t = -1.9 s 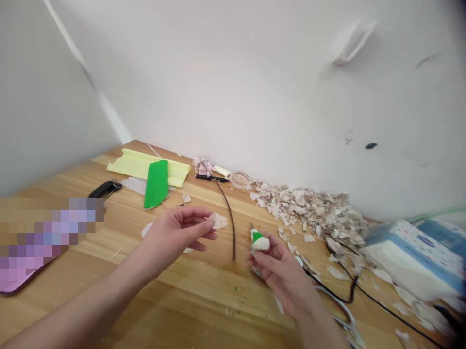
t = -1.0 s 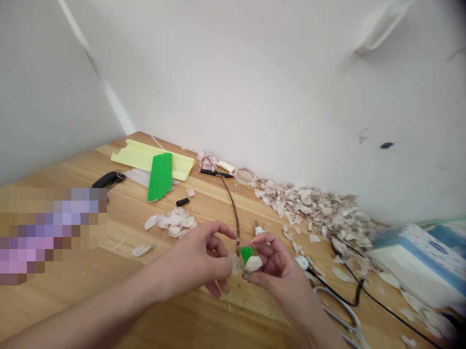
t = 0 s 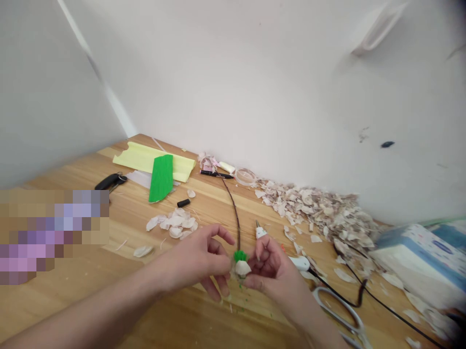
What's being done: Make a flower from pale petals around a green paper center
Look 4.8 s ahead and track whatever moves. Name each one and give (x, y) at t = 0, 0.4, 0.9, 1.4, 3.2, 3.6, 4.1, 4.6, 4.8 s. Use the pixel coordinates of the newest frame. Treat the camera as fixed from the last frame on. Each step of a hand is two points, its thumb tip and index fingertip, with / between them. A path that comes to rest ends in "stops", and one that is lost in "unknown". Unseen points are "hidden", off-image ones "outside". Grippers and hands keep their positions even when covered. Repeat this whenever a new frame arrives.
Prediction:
green paper flower center with petal: (242, 264) (244, 264) (243, 264) (244, 267) (259, 248) (255, 253) (259, 251) (256, 253) (258, 256)
pale petal: (234, 269) (235, 266) (234, 265) (235, 269) (249, 247) (244, 252) (248, 250) (245, 252) (248, 254)
left hand: (233, 267)/(234, 244) (233, 264)/(233, 245) (236, 260)/(233, 245) (239, 260)/(236, 247) (249, 255)/(241, 256) (254, 270)/(252, 271) (251, 264)/(252, 273) stops

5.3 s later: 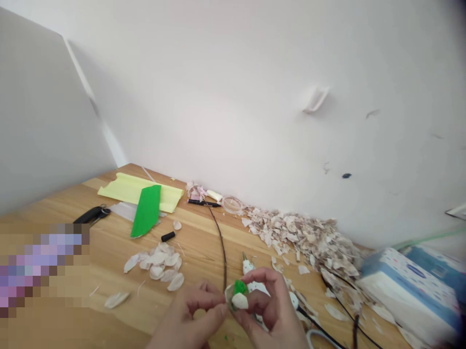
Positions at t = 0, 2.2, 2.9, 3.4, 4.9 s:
green paper flower center with petal: (240, 295) (238, 317) outside outside outside
pale petal: (229, 294) (228, 311) outside outside outside
left hand: (238, 308)/(240, 328) (246, 327)/(236, 329) outside outside outside
right hand: (232, 303)/(247, 282) (254, 329)/(248, 299) outside outside/(239, 345) (253, 342)/(241, 344)

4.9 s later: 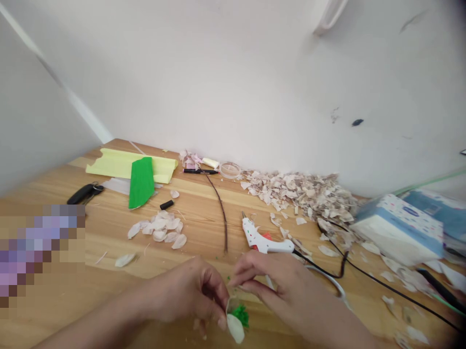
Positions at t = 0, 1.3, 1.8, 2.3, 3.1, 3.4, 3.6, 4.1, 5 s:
green paper flower center with petal: (237, 321) (240, 297) (233, 287) (233, 280) (230, 273) (232, 283) (232, 283) (234, 283) (230, 274)
pale petal: (233, 302) (236, 283) (238, 274) (237, 267) (233, 261) (235, 269) (236, 268) (238, 269) (234, 261)
left hand: (235, 330)/(232, 325) (236, 310)/(235, 303) (230, 279)/(236, 294) (225, 278)/(230, 293) (228, 282)/(231, 290) (226, 277)/(230, 294) (228, 277)/(229, 298) (229, 280)/(234, 295) (223, 277)/(230, 292)
right hand: (249, 281)/(237, 283) (243, 275)/(240, 271) (247, 274)/(241, 270) (242, 265)/(242, 262) (242, 262)/(239, 257) (238, 269)/(233, 264) (239, 268)/(233, 264) (244, 269)/(237, 265) (238, 262)/(238, 258)

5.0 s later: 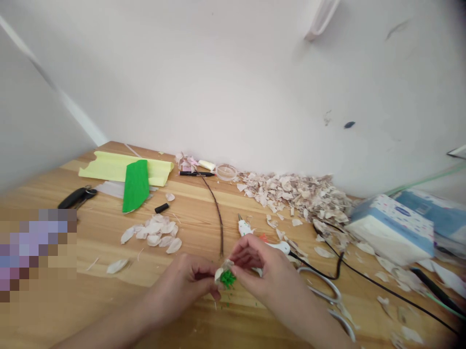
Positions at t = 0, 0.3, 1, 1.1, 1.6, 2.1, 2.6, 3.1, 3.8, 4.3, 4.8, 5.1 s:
green paper flower center with petal: (225, 278) (224, 273) (218, 259) (217, 258) (203, 240) (156, 219) (128, 224) (111, 218) (115, 217) (97, 209) (163, 253) (173, 266)
pale petal: (229, 266) (230, 264) (221, 251) (220, 250) (205, 231) hidden hidden hidden hidden hidden hidden hidden
left hand: (218, 282)/(225, 297) (223, 279)/(226, 291) (225, 275)/(225, 274) (224, 272)/(223, 274) (212, 250)/(211, 253) (169, 226)/(170, 226) (143, 230)/(139, 231) (123, 220)/(120, 223) (127, 220)/(122, 226) (112, 212)/(109, 217) (172, 268)/(169, 278) (179, 283)/(176, 287)
right hand: (232, 267)/(233, 262) (237, 263)/(234, 258) (238, 251)/(238, 246) (237, 251)/(238, 246) (228, 252)/(230, 247) (235, 246)/(233, 257) (184, 245)/(197, 253) (165, 222)/(171, 223) (178, 235)/(183, 228) (139, 237)/(134, 234) (187, 302)/(166, 302) (189, 294)/(176, 294)

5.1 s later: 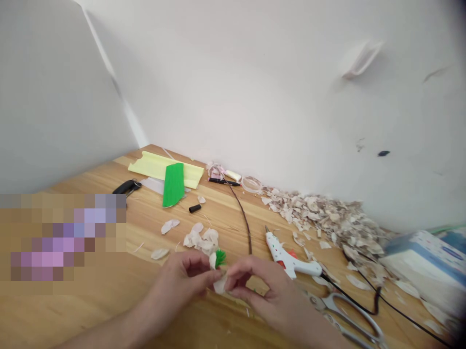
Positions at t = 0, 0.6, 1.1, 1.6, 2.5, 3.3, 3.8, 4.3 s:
green paper flower center with petal: (218, 258) (217, 259) (213, 260) (223, 274) (226, 281) (210, 257) (217, 266) (205, 258)
pale petal: (221, 285) (225, 268) (230, 259) (232, 264) (232, 270) (228, 272) (228, 273) (226, 275)
left hand: (226, 274)/(219, 279) (223, 275)/(218, 269) (229, 268)/(228, 260) (235, 282)/(230, 279) (236, 294)/(223, 292) (227, 263)/(225, 263) (235, 282)/(231, 283) (227, 267)/(223, 260)
right hand: (234, 287)/(226, 282) (225, 282)/(239, 248) (235, 260)/(246, 244) (237, 265)/(251, 246) (236, 268)/(249, 245) (243, 270)/(239, 265) (229, 271)/(230, 256) (231, 269)/(229, 258)

